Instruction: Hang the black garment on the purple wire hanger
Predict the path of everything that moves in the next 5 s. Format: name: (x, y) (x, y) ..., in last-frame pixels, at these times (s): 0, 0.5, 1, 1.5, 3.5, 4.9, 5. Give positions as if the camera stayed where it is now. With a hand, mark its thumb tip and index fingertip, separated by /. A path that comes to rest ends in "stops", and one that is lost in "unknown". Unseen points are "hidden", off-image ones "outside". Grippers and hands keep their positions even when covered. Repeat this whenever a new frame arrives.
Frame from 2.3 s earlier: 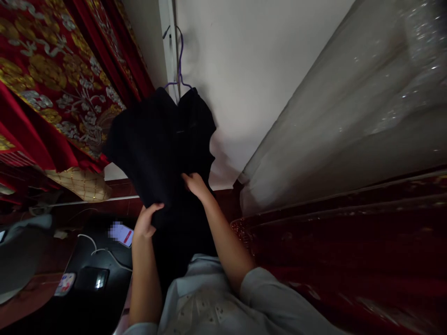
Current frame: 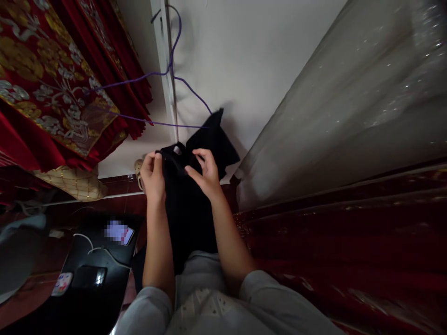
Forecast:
black garment: (185, 186) (196, 171) (173, 174) (183, 161) (188, 126) (137, 178) (143, 173)
purple wire hanger: (170, 82) (170, 82) (170, 82) (170, 82) (170, 70) (110, 140) (105, 125)
left hand: (164, 151)/(167, 154) (183, 172)/(176, 182) (131, 163)/(125, 164) (137, 134)/(134, 143) (130, 110)/(135, 106) (104, 167)/(111, 138) (100, 146)/(100, 116)
right hand: (185, 167)/(190, 157) (196, 120)/(197, 118) (193, 125)/(199, 131) (223, 115)/(236, 122) unknown

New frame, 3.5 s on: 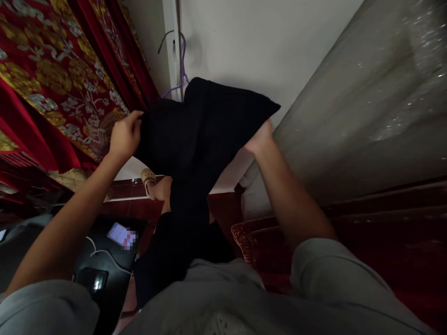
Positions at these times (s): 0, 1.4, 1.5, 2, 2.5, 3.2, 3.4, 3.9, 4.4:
black garment: (196, 135) (148, 182) (153, 178) (180, 138) (187, 151) stops
purple wire hanger: (182, 86) (124, 146) (121, 133) (171, 47) (178, 91) stops
left hand: (143, 119)/(147, 115) (120, 171)/(127, 145) (118, 152)/(118, 125) (152, 158)/(158, 144) (188, 179)/(187, 172) (192, 189)/(183, 172) (194, 191)/(194, 177) (206, 194)/(204, 188) (198, 193)/(198, 190)

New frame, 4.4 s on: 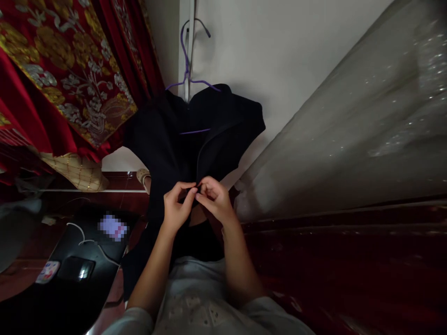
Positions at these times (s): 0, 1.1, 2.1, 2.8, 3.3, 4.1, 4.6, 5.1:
black garment: (190, 144) (189, 143) (183, 149) (186, 155) (187, 147) (189, 168) (175, 180) (196, 170)
left hand: (197, 190)/(196, 186) (194, 190)/(192, 172) (195, 198)/(190, 172) (180, 71)/(178, 85) (129, 139)/(136, 142) (190, 149)/(188, 152) (173, 142)/(179, 140) (157, 180)/(147, 179)
right hand: (196, 195)/(198, 189) (198, 188)/(203, 184) (199, 94)/(198, 102) (188, 115)/(182, 117) (176, 148)/(171, 152) (198, 145)/(208, 135) (173, 158)/(167, 167) unknown

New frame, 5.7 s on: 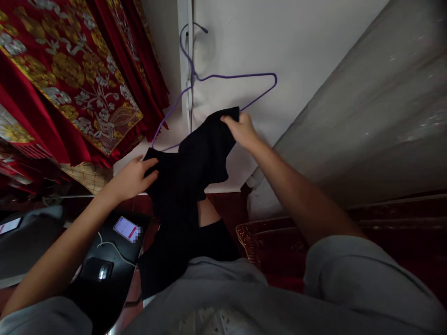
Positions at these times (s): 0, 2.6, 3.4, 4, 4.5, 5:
black garment: (192, 167) (174, 152) (196, 141) (201, 144) (201, 143) (172, 142)
purple wire hanger: (196, 86) (140, 103) (201, 58) (197, 81) stops
left hand: (158, 173)/(156, 177) (158, 126)/(167, 127) (139, 133)/(130, 117) (193, 150)/(183, 155) (202, 146)/(197, 158) (208, 167)/(206, 175)
right hand: (219, 120)/(224, 127) (172, 186)/(159, 168) (302, 75)/(284, 82) (290, 92)/(275, 95) (275, 128)/(284, 124) (208, 164)/(212, 181)

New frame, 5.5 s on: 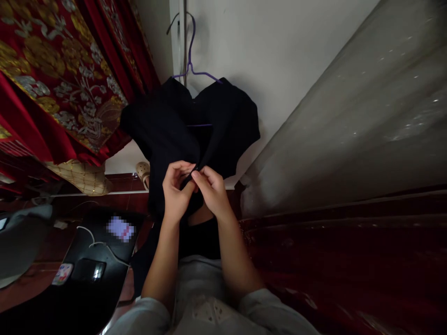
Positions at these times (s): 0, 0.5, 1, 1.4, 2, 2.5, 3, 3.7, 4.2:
black garment: (189, 140) (181, 139) (179, 143) (179, 142) (187, 145) (172, 139) (188, 155) (182, 174) (208, 174)
left hand: (196, 180)/(189, 167) (186, 175)/(182, 170) (191, 177)/(187, 164) (190, 180)/(185, 172) (190, 128)/(188, 117) (114, 62)/(123, 75) (161, 152)/(158, 157) (176, 145)/(191, 145) (200, 165)/(201, 182)
right hand: (193, 172)/(189, 175) (190, 170)/(197, 186) (189, 176)/(193, 187) (189, 169)/(189, 181) (196, 102)/(199, 118) (191, 130)/(194, 141) (211, 157)/(217, 175) (172, 181)/(166, 168) (217, 161)/(233, 162)

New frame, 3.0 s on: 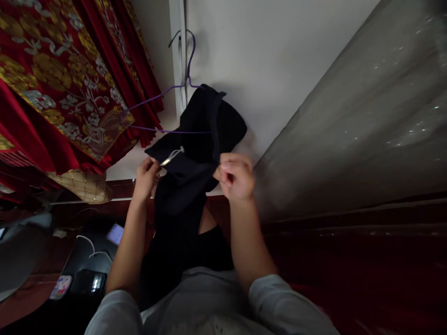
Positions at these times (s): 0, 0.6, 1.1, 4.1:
black garment: (192, 163) (188, 183) (213, 182) (193, 145)
left hand: (164, 160)/(161, 165) (182, 155)/(196, 154) (204, 173)/(205, 190) (136, 129)/(139, 128)
right hand: (217, 166)/(222, 184) (178, 190)/(171, 177) (223, 169)/(239, 171) (273, 95)/(247, 101)

